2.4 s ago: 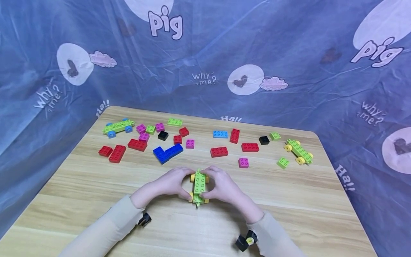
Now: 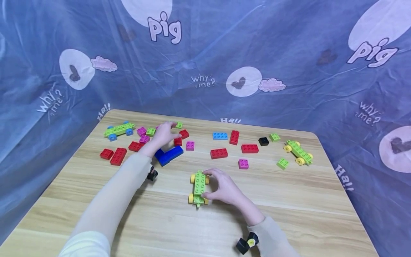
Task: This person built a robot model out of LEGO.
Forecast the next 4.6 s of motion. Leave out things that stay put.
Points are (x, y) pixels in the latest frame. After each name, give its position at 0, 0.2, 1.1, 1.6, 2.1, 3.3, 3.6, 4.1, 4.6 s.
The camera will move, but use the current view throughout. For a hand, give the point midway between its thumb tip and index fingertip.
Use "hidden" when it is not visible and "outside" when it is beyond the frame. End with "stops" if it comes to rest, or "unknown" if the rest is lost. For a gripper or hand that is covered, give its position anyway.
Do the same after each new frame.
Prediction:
small red square brick: (184, 133) (184, 133) (185, 133) (185, 133) (184, 129) (197, 141) (200, 153) (204, 168) (203, 174)
left hand: (181, 129) (183, 129) (188, 131) (188, 133) (187, 128) (202, 142) (205, 155) (208, 166) (207, 173)
right hand: (205, 186) (205, 186) (205, 186) (205, 186) (205, 186) (206, 180) (207, 176) (211, 171) (208, 176)

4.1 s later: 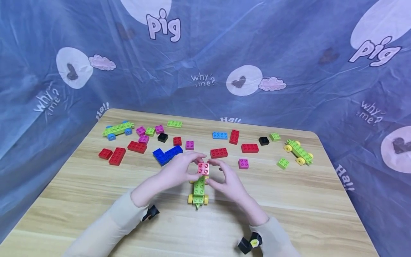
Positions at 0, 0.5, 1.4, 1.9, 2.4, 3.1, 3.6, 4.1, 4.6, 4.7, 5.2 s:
small red square brick: (204, 168) (203, 175) stops
left hand: (207, 166) (207, 174) (202, 177) stops
right hand: (211, 172) (208, 177) (206, 178) stops

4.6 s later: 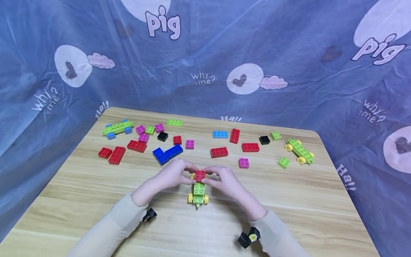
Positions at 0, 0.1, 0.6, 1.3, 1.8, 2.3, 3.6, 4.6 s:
green wheeled base with yellow wheels and green brick on top: (199, 189) (199, 189) (199, 189) (199, 189) (199, 189) (199, 189) (197, 189) (173, 182)
small red square brick: (200, 176) (200, 176) (200, 175) (200, 175) (200, 176) (199, 175) (198, 176) (175, 169)
left hand: (200, 178) (200, 178) (201, 178) (202, 177) (202, 177) (202, 177) (199, 177) (174, 169)
right hand: (205, 177) (205, 177) (205, 178) (205, 177) (205, 178) (205, 177) (204, 178) (180, 170)

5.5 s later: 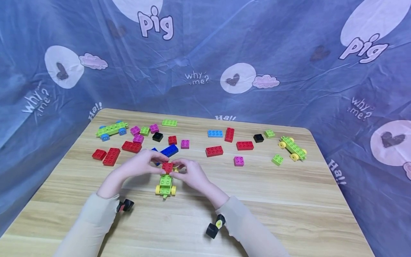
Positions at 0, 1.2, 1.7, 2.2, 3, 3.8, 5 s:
flat green wheeled base with yellow wheels: (293, 148) (293, 148) (293, 148) (293, 148) (292, 148) (291, 148) (282, 136)
left hand: (169, 167) (170, 166) (168, 168) (168, 168) (168, 168) (168, 168) (185, 152)
right hand: (173, 169) (261, 152) (297, 141) (306, 140) (301, 143) (297, 146) (288, 135)

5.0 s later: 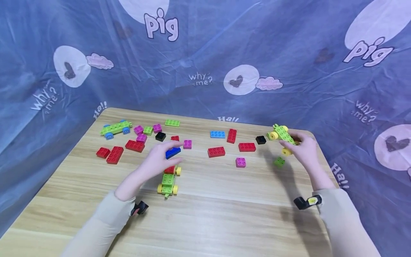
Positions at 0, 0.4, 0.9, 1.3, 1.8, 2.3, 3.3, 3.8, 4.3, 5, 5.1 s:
flat green wheeled base with yellow wheels: (284, 138) (256, 150) (228, 174) (223, 181) (222, 182) (221, 184) (221, 188) stops
left hand: (187, 152) (205, 164) (213, 172) (217, 176) (217, 179) (216, 181) (216, 181) (212, 185) (214, 188) (219, 189) (219, 189)
right hand: (291, 137) (261, 151) (232, 175) (227, 184) (224, 185) (223, 187) (225, 188) (236, 187) (231, 189) (228, 191) (227, 191)

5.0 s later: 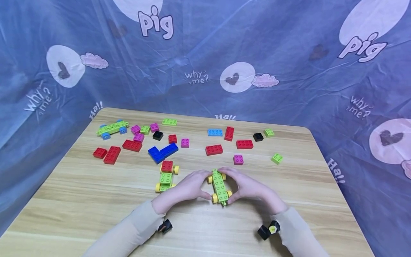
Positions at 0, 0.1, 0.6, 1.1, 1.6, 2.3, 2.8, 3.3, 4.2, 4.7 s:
small magenta square brick: (185, 143) (185, 143) (185, 143) (185, 143) (185, 143) (185, 143) (185, 143) (184, 143) (184, 142) (190, 136)
right hand: (226, 188) (225, 189) (223, 190) (223, 190) (222, 177) (198, 142) (190, 139) (188, 144) (188, 144) (194, 136)

